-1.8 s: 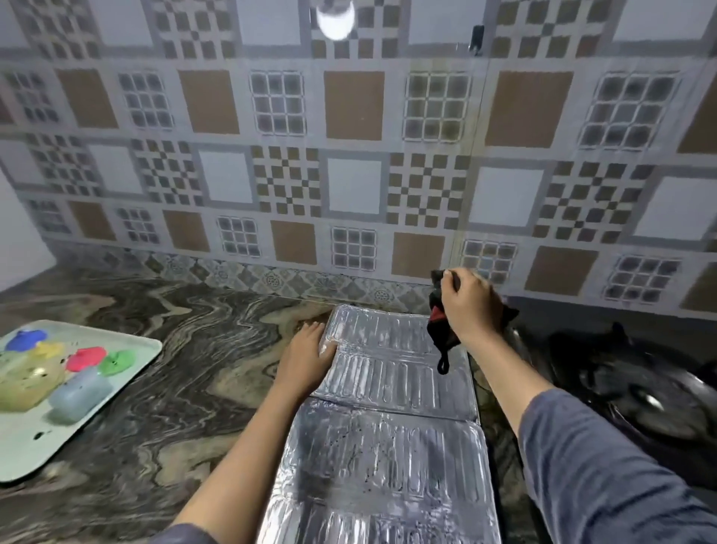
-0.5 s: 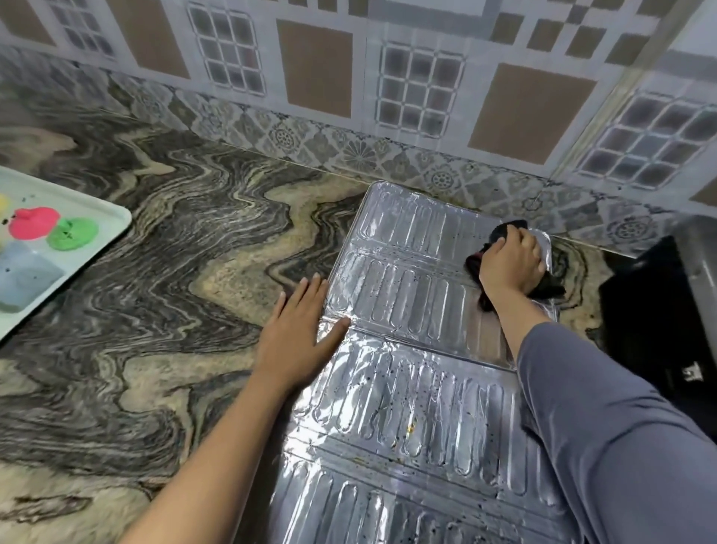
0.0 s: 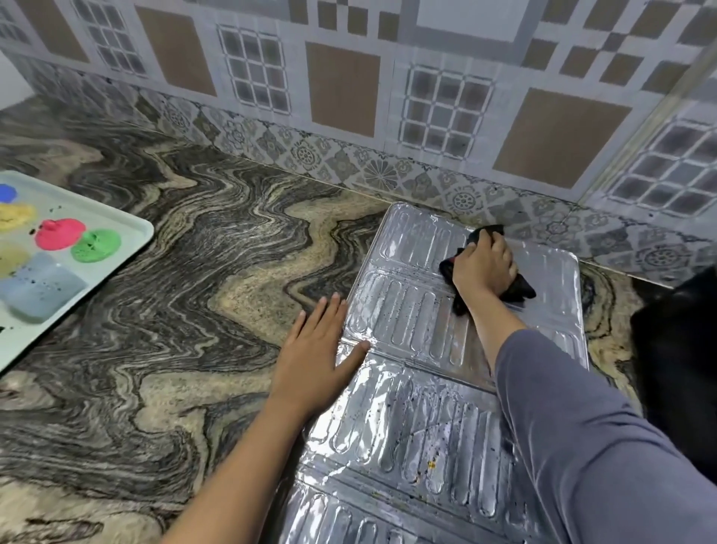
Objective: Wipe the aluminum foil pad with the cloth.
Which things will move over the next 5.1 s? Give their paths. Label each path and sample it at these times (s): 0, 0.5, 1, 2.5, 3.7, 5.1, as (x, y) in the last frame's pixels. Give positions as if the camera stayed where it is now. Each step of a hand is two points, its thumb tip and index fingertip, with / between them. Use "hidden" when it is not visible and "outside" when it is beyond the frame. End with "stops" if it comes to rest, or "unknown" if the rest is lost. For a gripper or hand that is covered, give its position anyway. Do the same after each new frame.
black cloth with red patch: (482, 273) (422, 256) (433, 276) (455, 327) (436, 318) (461, 279)
left hand: (368, 340)/(345, 292) (367, 339)/(345, 291) (368, 340)/(344, 292) (369, 343)/(344, 295) (338, 374)/(329, 324) (341, 371)/(329, 320)
right hand: (477, 246)/(486, 231) (411, 229)/(417, 215) (410, 253)/(397, 238) (429, 302)/(412, 287) (420, 300)/(430, 277) (449, 248)/(454, 233)

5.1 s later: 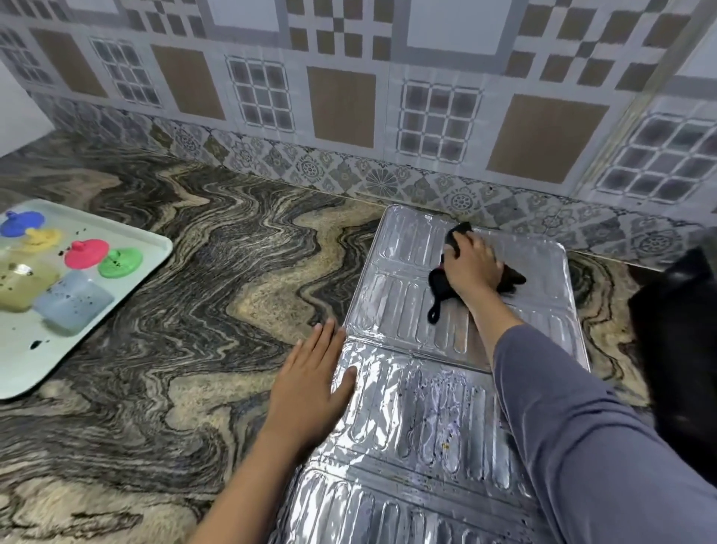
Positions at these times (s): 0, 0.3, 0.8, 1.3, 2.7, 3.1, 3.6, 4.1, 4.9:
black cloth with red patch: (464, 275) (399, 289) (473, 316) (503, 293) (539, 474) (496, 439) (441, 424) (347, 409) outside
left hand: (355, 364)/(341, 318) (357, 366)/(342, 319) (356, 366)/(341, 320) (348, 372)/(333, 328) outside/(291, 492) outside/(285, 491) outside/(276, 507) outside/(277, 517) outside/(283, 512)
right hand: (451, 246)/(454, 232) (374, 263)/(367, 251) (464, 286)/(456, 277) (535, 245)/(525, 232) (532, 458)/(551, 420) (479, 424)/(500, 398) (415, 419)/(456, 375) (319, 412)/(343, 362) (541, 543)/(573, 499)

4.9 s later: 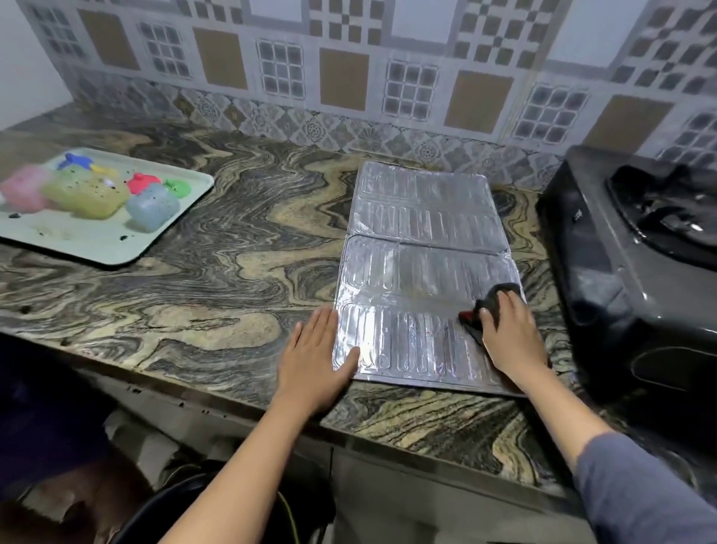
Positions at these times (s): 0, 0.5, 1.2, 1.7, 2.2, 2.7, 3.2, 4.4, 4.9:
black cloth with red patch: (488, 315) (484, 320) (364, 308) (475, 337) (463, 348) (366, 351) (386, 380) (498, 388) (461, 349)
left hand: (357, 346)/(334, 303) (349, 358)/(328, 315) (329, 363)/(327, 326) (330, 369)/(327, 327) (327, 368)/(327, 329) (323, 370)/(322, 337) (321, 369)/(324, 336) (322, 370)/(324, 337) (367, 335)/(364, 306)
right hand: (483, 309)/(500, 292) (477, 314)/(499, 299) (354, 306)/(366, 280) (468, 336)/(476, 308) (453, 342)/(479, 322) (356, 348)/(367, 315) (382, 385)/(369, 353) (496, 360)/(508, 347) (460, 321)/(459, 308)

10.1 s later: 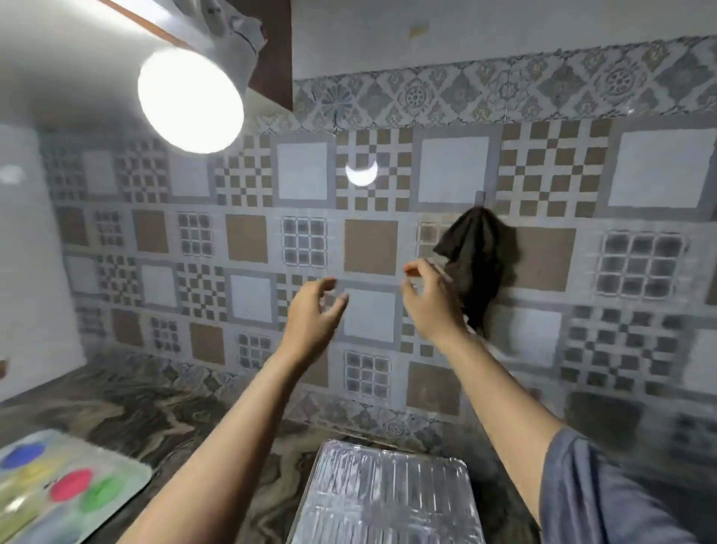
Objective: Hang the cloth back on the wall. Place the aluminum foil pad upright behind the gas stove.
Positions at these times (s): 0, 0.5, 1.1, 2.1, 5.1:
folding aluminum foil pad: (390, 527) outside outside (299, 505) (557, 428)
left hand: (345, 294)/(333, 279) outside outside (280, 424)/(282, 416) (461, 374)/(463, 344)
right hand: (404, 280)/(402, 273) outside/(282, 532) outside (328, 385)/(326, 384) (605, 357)/(590, 353)

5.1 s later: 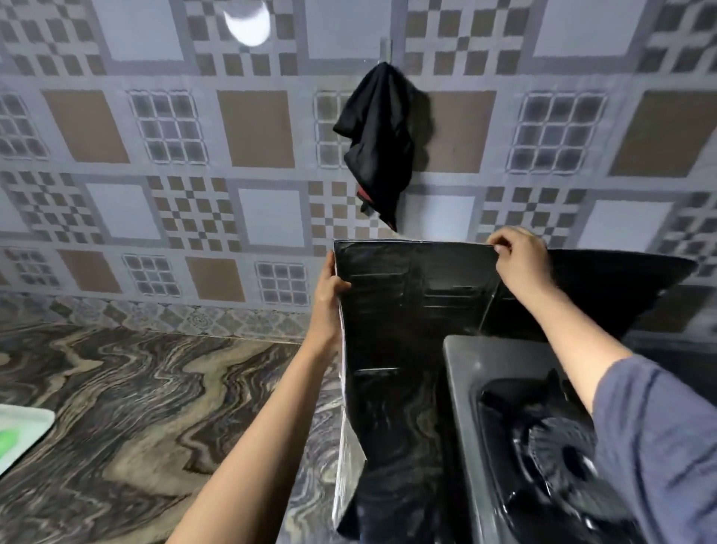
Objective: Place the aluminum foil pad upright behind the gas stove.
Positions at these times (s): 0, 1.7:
folding aluminum foil pad: (459, 314) (572, 296)
left hand: (354, 283)/(358, 250) (455, 255)/(449, 238)
right hand: (503, 245)/(490, 242) (558, 232)/(548, 228)

